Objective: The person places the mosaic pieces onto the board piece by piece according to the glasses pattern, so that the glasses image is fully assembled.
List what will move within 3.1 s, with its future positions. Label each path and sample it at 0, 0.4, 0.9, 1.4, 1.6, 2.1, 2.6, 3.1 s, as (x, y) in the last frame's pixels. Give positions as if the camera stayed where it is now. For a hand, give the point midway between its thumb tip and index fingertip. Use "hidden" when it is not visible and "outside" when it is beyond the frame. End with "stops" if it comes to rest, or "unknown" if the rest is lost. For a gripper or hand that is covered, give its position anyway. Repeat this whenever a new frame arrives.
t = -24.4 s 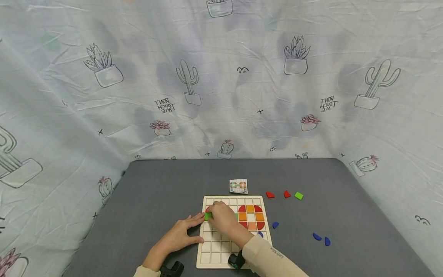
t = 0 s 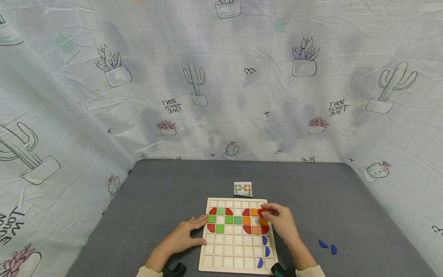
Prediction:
red quarter-circle tile: (261, 212) (244, 221) (231, 228) (228, 228) stops
right hand: (260, 212) (241, 220) (229, 227) stops

